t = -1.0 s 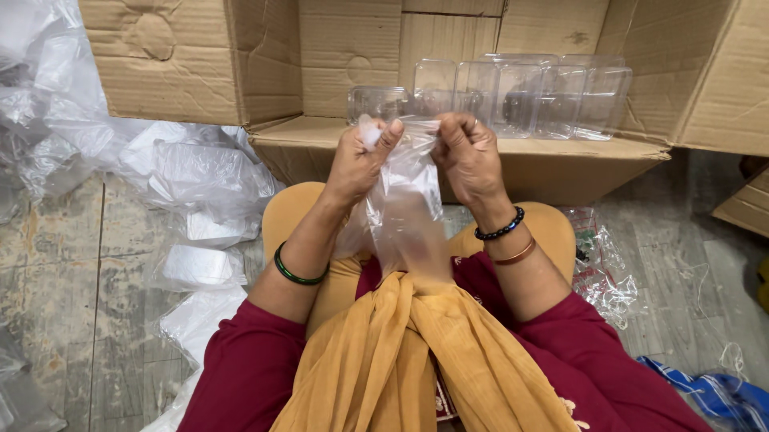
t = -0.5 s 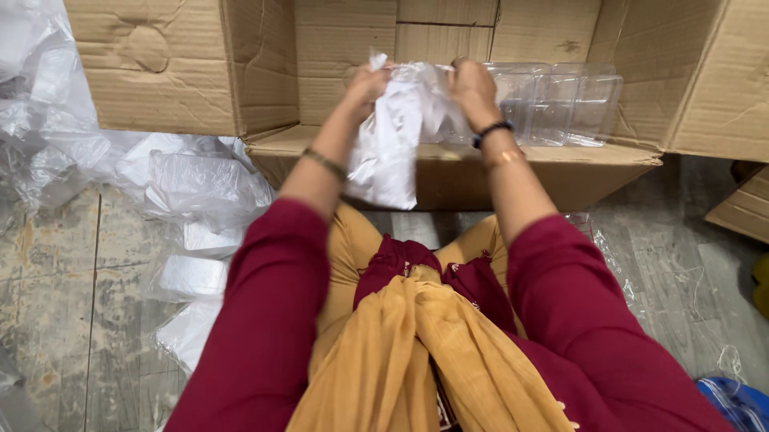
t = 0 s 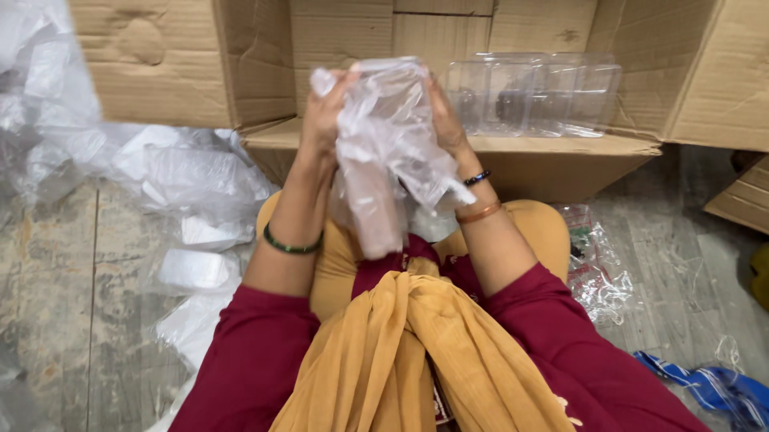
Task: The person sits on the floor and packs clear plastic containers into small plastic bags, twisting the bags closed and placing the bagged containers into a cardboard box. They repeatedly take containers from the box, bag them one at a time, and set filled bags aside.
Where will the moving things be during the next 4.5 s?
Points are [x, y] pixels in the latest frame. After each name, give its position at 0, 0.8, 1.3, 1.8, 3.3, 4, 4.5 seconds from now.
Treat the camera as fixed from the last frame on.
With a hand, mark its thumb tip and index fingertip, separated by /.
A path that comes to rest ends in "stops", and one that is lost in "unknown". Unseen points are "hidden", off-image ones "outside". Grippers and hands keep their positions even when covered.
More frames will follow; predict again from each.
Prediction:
bunch of thin clear plastic bags: [375, 174] [218, 276] [281, 200] [365, 222] [252, 317] [248, 343] [199, 285]
clear plastic container: [390, 90] [204, 168] hidden hidden hidden hidden hidden
clear plastic container: [471, 96] [471, 96] [471, 96] [471, 96] [273, 231] [252, 241] [214, 220]
left hand: [354, 70]/[358, 73] [180, 218]/[179, 224] [251, 149]/[249, 115] [366, 145]/[360, 168] [239, 223]/[274, 213] [193, 254]/[230, 238] [127, 225]/[140, 260]
right hand: [421, 77]/[402, 75] [315, 175]/[336, 181] [309, 171]/[306, 149] [397, 138]/[392, 143] [311, 197]/[320, 207] [271, 227]/[274, 221] [254, 217]/[251, 200]

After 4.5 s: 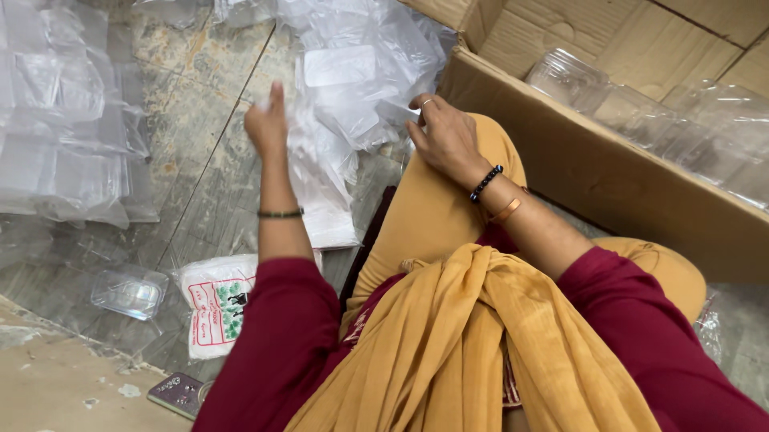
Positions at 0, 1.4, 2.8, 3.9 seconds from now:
bunch of thin clear plastic bags: [315, 162] [371, 111] [388, 137] [427, 206]
heap of bagged plastic containers: [348, 60] outside outside outside
left hand: [293, 76]/[281, 114] [386, 19]/[338, 38] [396, 64]/[395, 63] [526, 201]/[505, 198]
right hand: [409, 126]/[415, 109] outside/[431, 19] [498, 174]/[494, 169] [536, 249]/[545, 244]

